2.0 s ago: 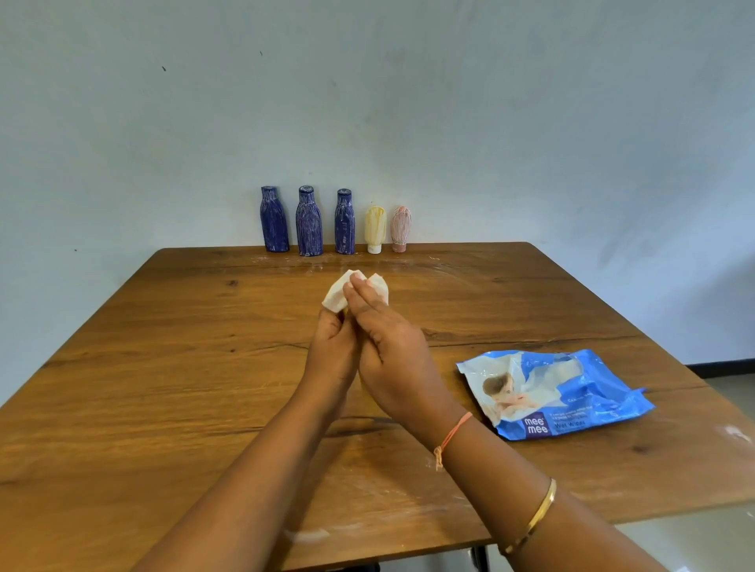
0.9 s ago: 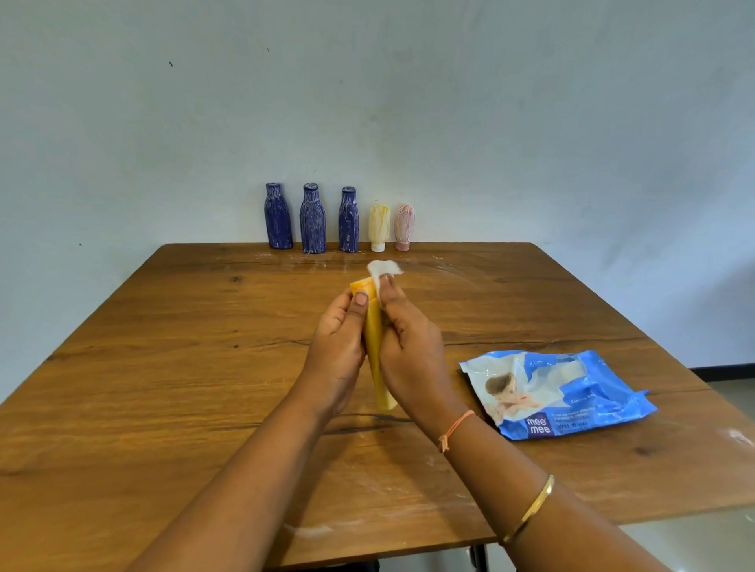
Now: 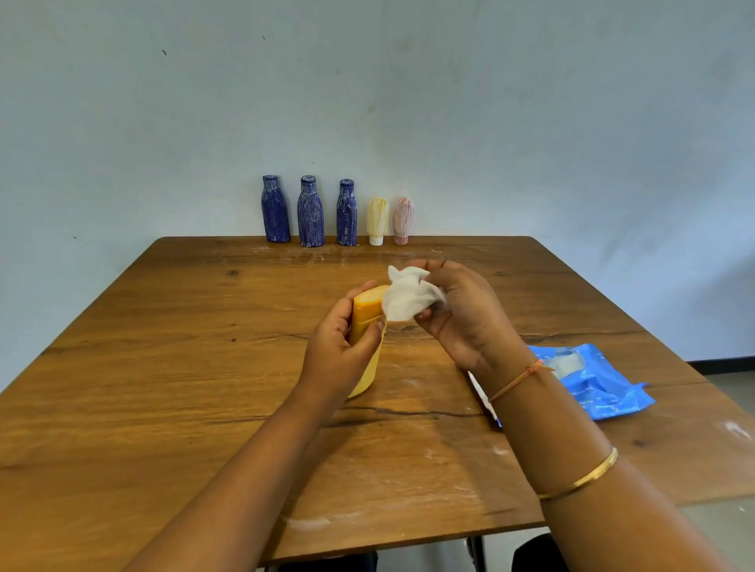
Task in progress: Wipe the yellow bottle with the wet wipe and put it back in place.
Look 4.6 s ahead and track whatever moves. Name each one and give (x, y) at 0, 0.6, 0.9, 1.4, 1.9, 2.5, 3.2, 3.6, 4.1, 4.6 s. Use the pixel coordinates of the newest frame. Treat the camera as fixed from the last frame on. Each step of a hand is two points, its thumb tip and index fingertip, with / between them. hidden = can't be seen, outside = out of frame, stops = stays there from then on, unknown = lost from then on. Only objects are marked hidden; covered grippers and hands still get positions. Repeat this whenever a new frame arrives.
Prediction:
yellow bottle: (367, 336) (378, 314) (384, 303) (394, 284) (380, 290) (364, 297) (366, 305) (367, 309) (371, 307) (356, 306)
white wet wipe: (408, 295) (359, 313) (364, 317) (352, 321) (359, 310) (382, 285) (357, 307) (380, 291) (406, 303) (428, 322)
left hand: (386, 320)/(378, 279) (381, 312)/(390, 296) (386, 318)/(389, 296) (380, 312)/(383, 288) (382, 308)/(383, 293) (379, 307)/(377, 272) (379, 306)/(380, 293) (386, 311)/(389, 285) (378, 301)/(372, 270) (324, 281)/(322, 272)
right hand: (421, 278)/(409, 267) (372, 317)/(354, 276) (378, 318)/(355, 277) (372, 325)/(349, 287) (374, 311)/(358, 270) (392, 282)/(381, 250) (368, 297)/(352, 263) (389, 285)/(380, 254) (418, 283)/(405, 285) (431, 313)/(423, 301)

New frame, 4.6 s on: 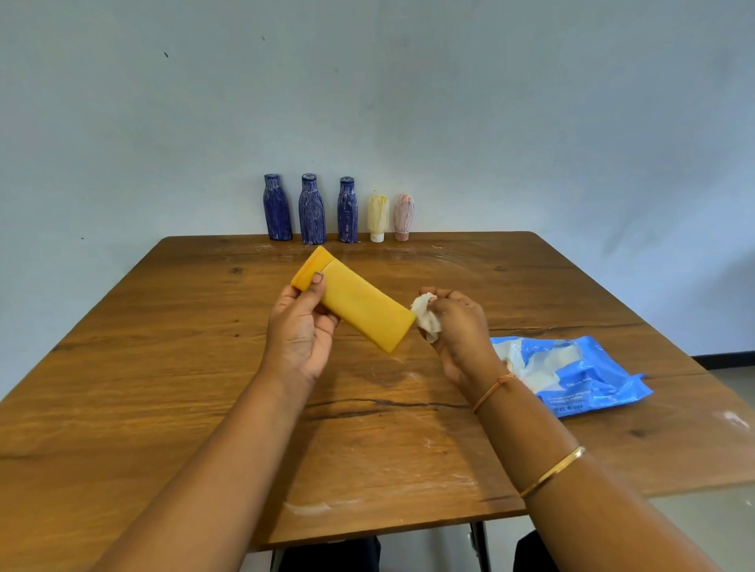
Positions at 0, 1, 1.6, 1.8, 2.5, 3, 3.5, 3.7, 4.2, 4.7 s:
yellow bottle: (355, 300) hidden (362, 302) (372, 300) (372, 306) (370, 307) (372, 306) (355, 282) (350, 278) (327, 270)
white wet wipe: (426, 315) (370, 279) (366, 281) (393, 276) (386, 282) (383, 285) (407, 311) (415, 309) (389, 293) (371, 310)
left hand: (324, 276)/(321, 266) (383, 299)/(378, 300) (375, 299)/(373, 285) (384, 308)/(374, 299) (384, 313)/(381, 303) (383, 308)/(378, 306) (382, 308)/(384, 289) (375, 300)/(385, 294) (334, 282)/(305, 243) (314, 265)/(323, 254)
right hand: (429, 307)/(420, 294) (373, 279)/(363, 263) (370, 277)/(354, 250) (396, 267)/(384, 248) (391, 275)/(379, 259) (388, 276)/(375, 257) (406, 289)/(385, 296) (411, 285)/(385, 289) (385, 291)/(369, 288) (366, 290)/(346, 281)

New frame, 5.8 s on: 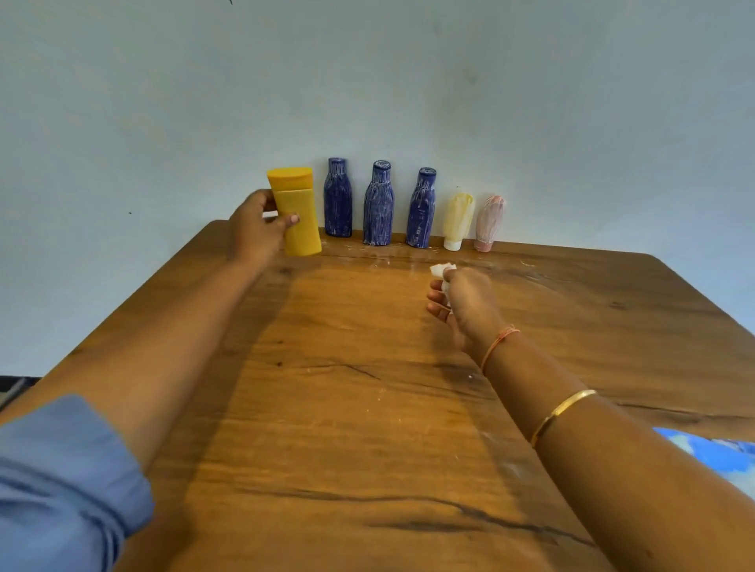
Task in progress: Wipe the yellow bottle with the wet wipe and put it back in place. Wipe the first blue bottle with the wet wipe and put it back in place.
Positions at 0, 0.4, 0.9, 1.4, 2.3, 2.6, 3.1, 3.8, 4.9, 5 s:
yellow bottle: (296, 211) (289, 199) stops
white wet wipe: (442, 276) (398, 258) (396, 263) (398, 264) (398, 264) (398, 263) (399, 263) (400, 262) (467, 336) (462, 353)
dark blue bottle: (337, 198) (337, 198) (337, 198) (337, 198) (337, 198) (337, 198) (337, 198) (344, 202) (396, 326) (406, 345)
left hand: (296, 211)/(281, 194) (286, 196)/(274, 179) (286, 197)/(279, 178) (286, 205)/(276, 182) (290, 209)/(281, 183) (288, 210)/(279, 182) (288, 211)/(279, 184) (344, 177)/(339, 145) (349, 305)/(341, 307) (367, 328)/(356, 338)
right hand: (445, 274)/(436, 270) (402, 256)/(394, 253) (398, 258)/(392, 256) (399, 257)/(392, 255) (400, 257)/(391, 256) (400, 256)/(392, 255) (400, 256)/(394, 254) (404, 258)/(392, 257) (472, 333)/(459, 313) (475, 361)/(456, 323)

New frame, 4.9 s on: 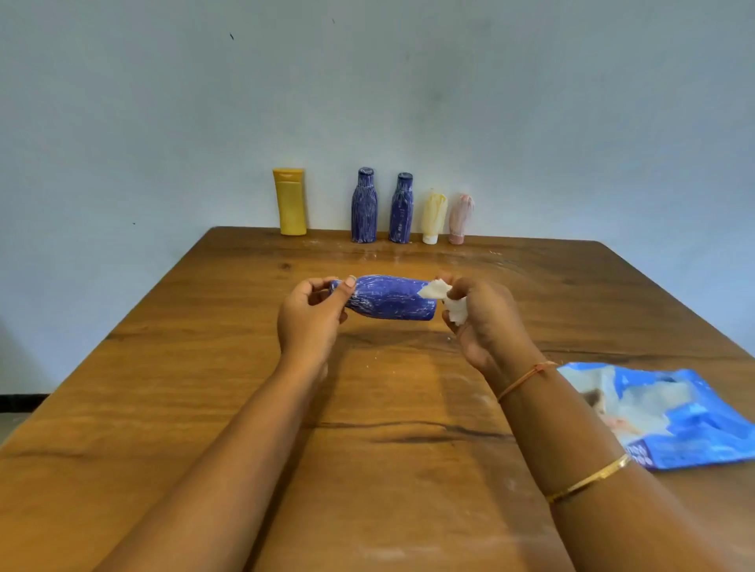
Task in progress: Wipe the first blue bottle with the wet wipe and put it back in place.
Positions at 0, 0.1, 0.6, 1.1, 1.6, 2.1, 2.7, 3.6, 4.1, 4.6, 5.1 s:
white wet wipe: (444, 296) (440, 308) (420, 323) hidden hidden hidden hidden hidden hidden hidden hidden
dark blue bottle: (387, 297) (396, 310) (404, 329) (444, 343) (440, 338) (438, 339) (439, 340) (426, 339) (441, 338) (435, 339) (445, 338)
left hand: (350, 278)/(343, 280) (365, 294)/(357, 303) (394, 342)/(383, 318) (400, 353)/(394, 328) (394, 355)/(392, 330) (391, 353)/(390, 331) (396, 349)/(392, 320) (398, 354)/(392, 318) (394, 354)/(392, 318) (392, 353)/(394, 321) (398, 355)/(397, 327)
right hand: (447, 293)/(436, 278) (450, 313)/(434, 285) (423, 320)/(415, 294) (410, 348)/(391, 310) (401, 351)/(387, 300) (396, 355)/(384, 304) (403, 352)/(394, 303) (473, 354)/(461, 313) (405, 364)/(392, 308) (401, 364)/(380, 313) (414, 353)/(397, 309)

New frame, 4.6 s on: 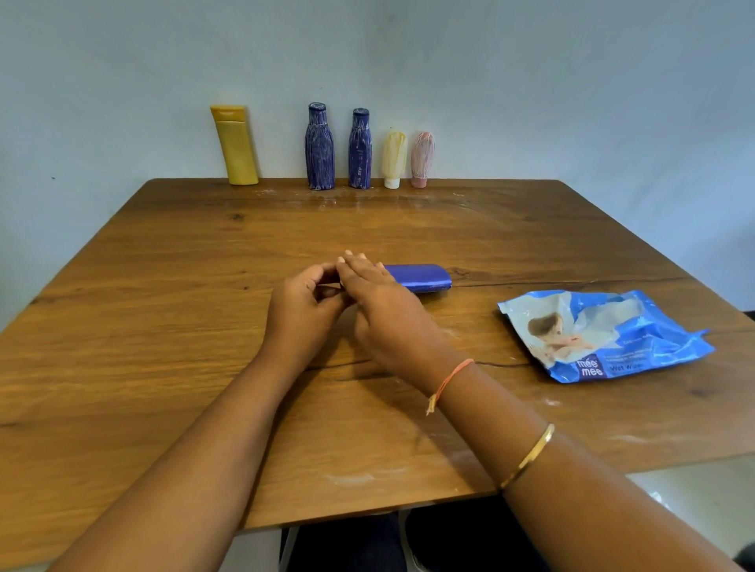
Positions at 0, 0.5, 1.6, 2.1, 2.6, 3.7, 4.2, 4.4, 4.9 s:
left hand: (354, 292)/(354, 258) (361, 294)/(357, 265) (375, 287)/(363, 268) (367, 283)/(365, 261) (368, 294)/(362, 260) (359, 293)/(358, 265) (368, 284)/(360, 269) stops
right hand: (363, 300)/(337, 250) (376, 288)/(356, 246) (424, 273)/(409, 237) (445, 274)/(426, 239) (382, 277)/(366, 228) (364, 294)/(341, 241) (409, 284)/(397, 235) (377, 296)/(350, 248) (378, 300)/(364, 245)

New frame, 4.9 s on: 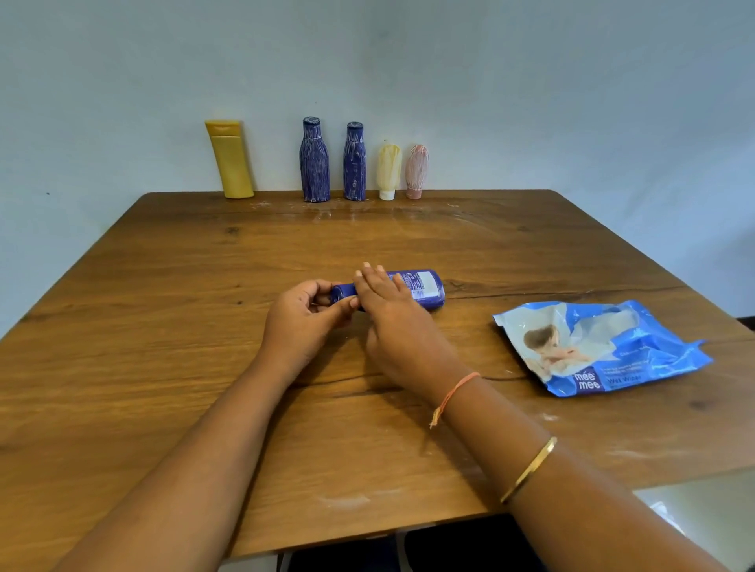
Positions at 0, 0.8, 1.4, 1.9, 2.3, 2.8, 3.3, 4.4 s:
white wet wipe: hidden (418, 276) (394, 286) (358, 288) (346, 286) (375, 280) (417, 287) (384, 286)
dark blue bottle: (396, 289) (383, 289) (377, 291) (390, 288) (392, 287) (385, 291) (384, 290) (374, 292)
right hand: (373, 315)/(358, 259) (423, 284)/(420, 271) (406, 306)/(391, 255) (372, 312)/(356, 260) (367, 317)/(345, 266) (391, 308)/(373, 262) (425, 298)/(418, 254) (399, 296)/(379, 255)

